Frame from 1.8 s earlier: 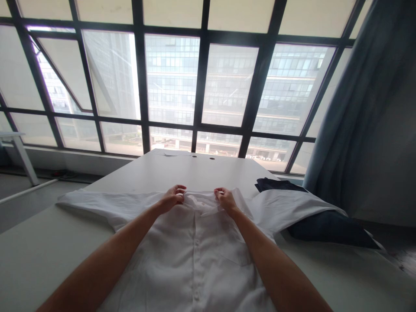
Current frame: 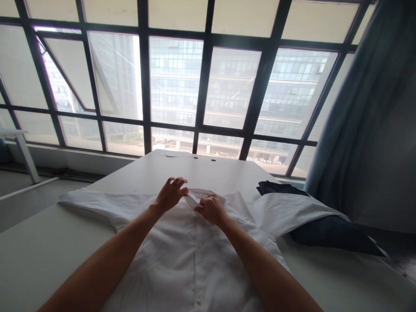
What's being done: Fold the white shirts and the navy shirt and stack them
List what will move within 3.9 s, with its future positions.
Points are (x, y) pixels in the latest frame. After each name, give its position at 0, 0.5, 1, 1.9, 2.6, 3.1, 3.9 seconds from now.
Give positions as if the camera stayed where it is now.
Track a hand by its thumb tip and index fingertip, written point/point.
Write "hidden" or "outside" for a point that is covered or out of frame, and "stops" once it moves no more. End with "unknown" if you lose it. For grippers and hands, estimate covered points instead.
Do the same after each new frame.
left hand: (186, 193)/(189, 195) (193, 200)/(188, 203) (188, 199)/(193, 201) (208, 209)/(207, 212) (210, 211)/(206, 214) (194, 193)/(194, 190) (180, 186)/(180, 189)
right hand: (196, 208)/(199, 209) (220, 193)/(219, 186) (220, 196)/(219, 192) (220, 198)/(219, 189) (212, 194)/(214, 194) (219, 193)/(215, 196) (228, 186)/(227, 192)

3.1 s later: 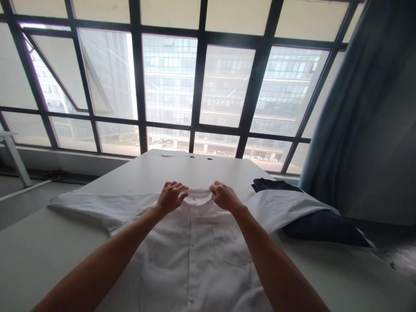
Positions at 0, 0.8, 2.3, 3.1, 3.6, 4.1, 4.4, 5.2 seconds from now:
white button-up shirt: (191, 249) (191, 248) (195, 236) (193, 242) (193, 251) (194, 251) (194, 252) (190, 255)
left hand: (188, 192)/(188, 189) (174, 185)/(174, 188) (170, 194)/(170, 190) (112, 192)/(102, 198) (168, 199)/(180, 201) (158, 209)/(164, 209) (147, 206)/(154, 205) (145, 203)/(149, 204)
right hand: (213, 191)/(209, 194) (222, 184)/(221, 190) (211, 205)/(215, 198) (230, 223)/(229, 216) (232, 214)/(228, 211) (250, 200)/(236, 200) (239, 219)/(232, 211) (231, 280)/(238, 276)

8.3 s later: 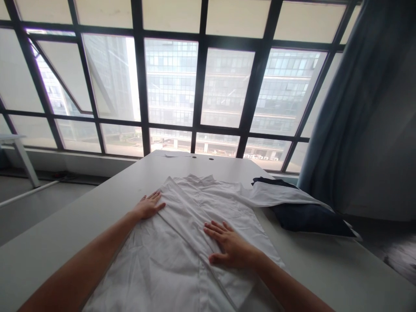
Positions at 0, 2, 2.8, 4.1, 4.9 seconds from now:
white button-up shirt: (194, 237) (197, 228) (200, 242) (196, 237) (194, 232)
left hand: (165, 203)/(163, 194) (174, 202)/(174, 195) (190, 206)/(204, 197) (171, 239)/(171, 227) (187, 272)/(201, 240)

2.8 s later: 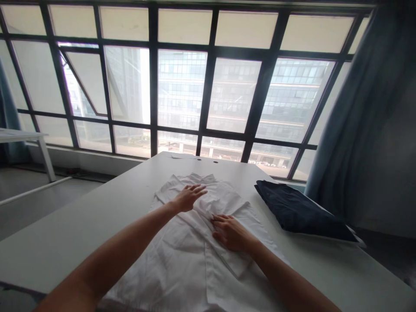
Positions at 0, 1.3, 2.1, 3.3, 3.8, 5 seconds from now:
white button-up shirt: (202, 234) (198, 229) (197, 224) (198, 227) (199, 230) (212, 233)
left hand: (194, 201)/(207, 194) (176, 228)/(176, 218) (189, 256)/(203, 231) (180, 220)/(184, 213) unknown
right hand: (213, 233)/(208, 223) (226, 215)/(225, 211) (213, 211)/(215, 200) unknown

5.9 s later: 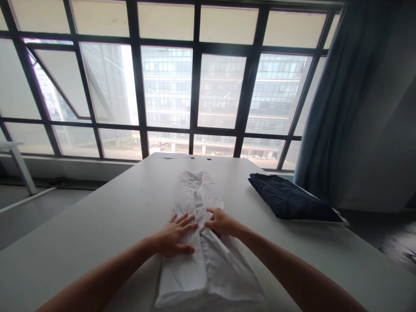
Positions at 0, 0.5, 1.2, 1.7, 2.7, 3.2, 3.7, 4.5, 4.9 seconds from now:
white button-up shirt: (202, 230) (199, 224) (199, 205) (200, 201) (200, 201) (199, 200) (199, 201) (202, 214) (200, 236)
left hand: (195, 254)/(199, 225) (201, 290)/(210, 241) (191, 226)/(195, 217) (174, 233)/(172, 235) (188, 231)/(189, 227) (195, 229)/(194, 230) (196, 222)/(195, 226) (175, 237)/(187, 228) (166, 224)/(178, 219)
right hand: (206, 227)/(200, 215) (202, 248)/(199, 226) (218, 218)/(217, 210) (218, 216)/(217, 206) (210, 231)/(209, 229) (203, 227)/(203, 227) (208, 220)/(206, 223) (228, 222)/(222, 219) (238, 219)/(226, 210)

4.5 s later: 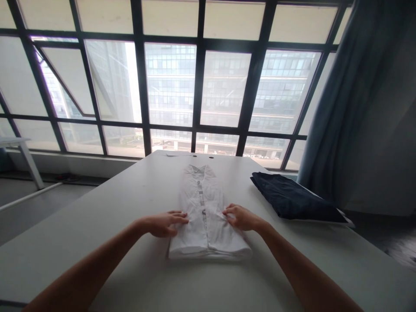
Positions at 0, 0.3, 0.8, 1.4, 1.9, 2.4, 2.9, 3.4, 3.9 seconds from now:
white button-up shirt: (203, 211) (200, 232) (200, 234) (201, 207) (201, 209) (202, 210) (200, 209) (205, 244) (205, 239)
left hand: (175, 232)/(188, 224) (167, 220)/(180, 215) (172, 244)/(188, 224) (182, 195)/(183, 210) (181, 208)/(176, 212) (192, 213)/(189, 199) (188, 216)/(187, 205) (193, 221)/(195, 214) (187, 212)/(184, 200)
right hand: (230, 220)/(223, 217) (239, 217)/(227, 208) (230, 238)/(220, 225) (219, 205)/(226, 218) (223, 215)/(230, 219) (218, 209)/(219, 197) (216, 212)/(220, 202) (211, 213)/(217, 213) (216, 209)/(217, 200)

